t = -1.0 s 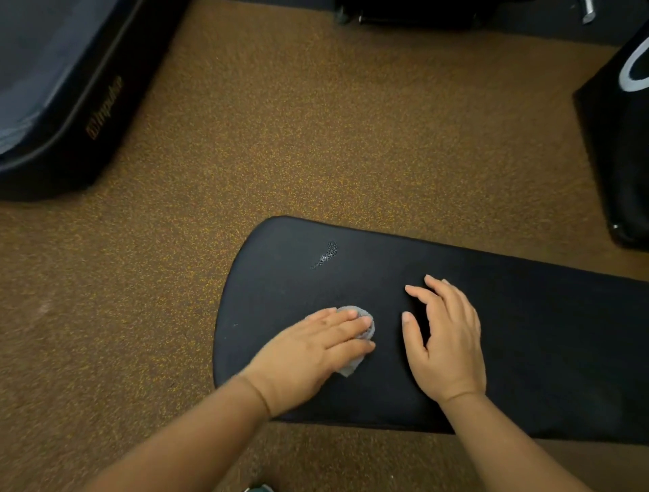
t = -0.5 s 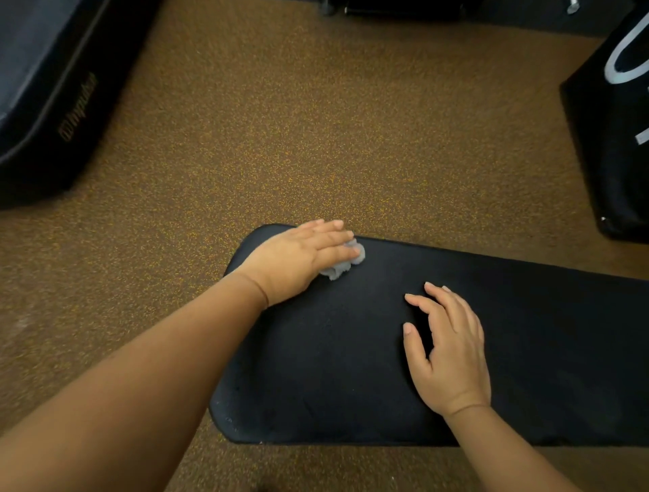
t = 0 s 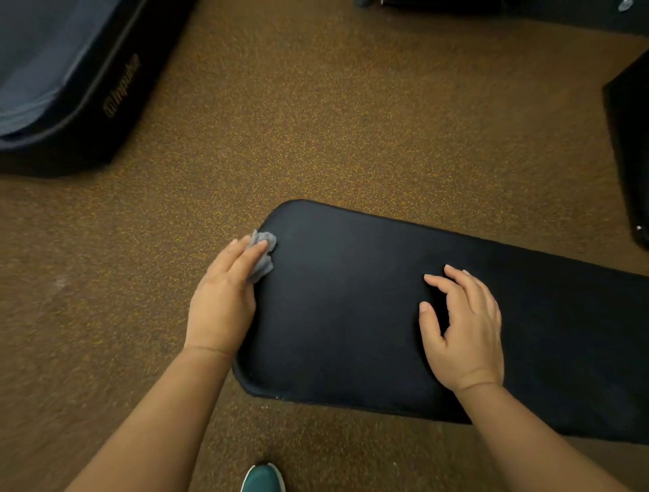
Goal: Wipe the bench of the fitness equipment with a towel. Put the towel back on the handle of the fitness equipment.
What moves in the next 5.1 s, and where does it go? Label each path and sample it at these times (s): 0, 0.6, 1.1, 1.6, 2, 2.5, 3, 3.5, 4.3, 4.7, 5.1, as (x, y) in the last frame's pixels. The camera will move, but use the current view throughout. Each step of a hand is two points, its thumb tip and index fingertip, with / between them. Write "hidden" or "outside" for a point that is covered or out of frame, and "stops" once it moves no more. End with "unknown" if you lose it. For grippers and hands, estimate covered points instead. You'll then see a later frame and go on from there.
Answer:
small gray towel: (260, 255) (275, 376) (424, 352) (393, 368) (544, 390) (638, 378) outside outside hidden hidden outside
left hand: (247, 271)/(261, 244) (288, 417)/(282, 372) (454, 379)/(447, 339) (354, 330)/(337, 285) (551, 344)/(516, 292) (573, 354)/(544, 304) (564, 355)/(535, 304) (576, 357)/(536, 311) outside unknown
right hand: (427, 303)/(429, 277) (425, 304)/(429, 278) (471, 294)/(450, 275) (380, 392)/(371, 354) (550, 380)/(534, 349) (626, 394)/(645, 352) outside outside unknown

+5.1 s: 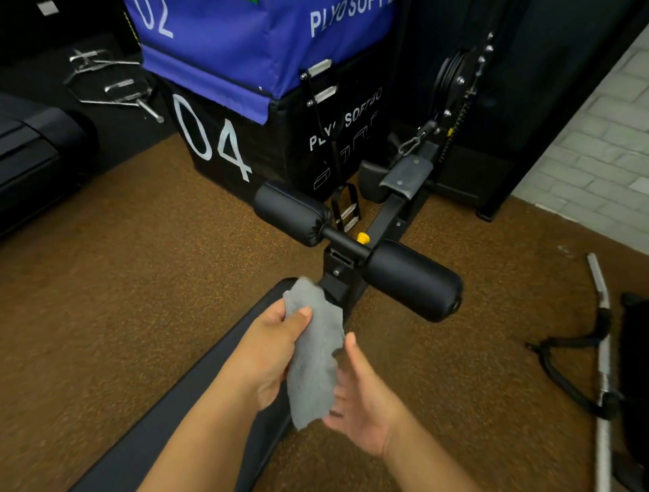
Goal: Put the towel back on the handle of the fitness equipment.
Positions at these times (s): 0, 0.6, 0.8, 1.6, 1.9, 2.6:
small gray towel: (313, 352) (343, 339) (361, 334) (418, 269) (422, 274) (420, 278)
left hand: (310, 310)/(324, 305) (312, 318)/(281, 294) (338, 327)/(341, 292) (405, 229)/(407, 219) (409, 298)/(429, 242) (403, 291)/(427, 239)
right hand: (339, 328)/(311, 353) (361, 330)/(379, 291) (384, 332)/(387, 304) (451, 260)/(449, 253) (417, 302)/(436, 245) (411, 301)/(432, 247)

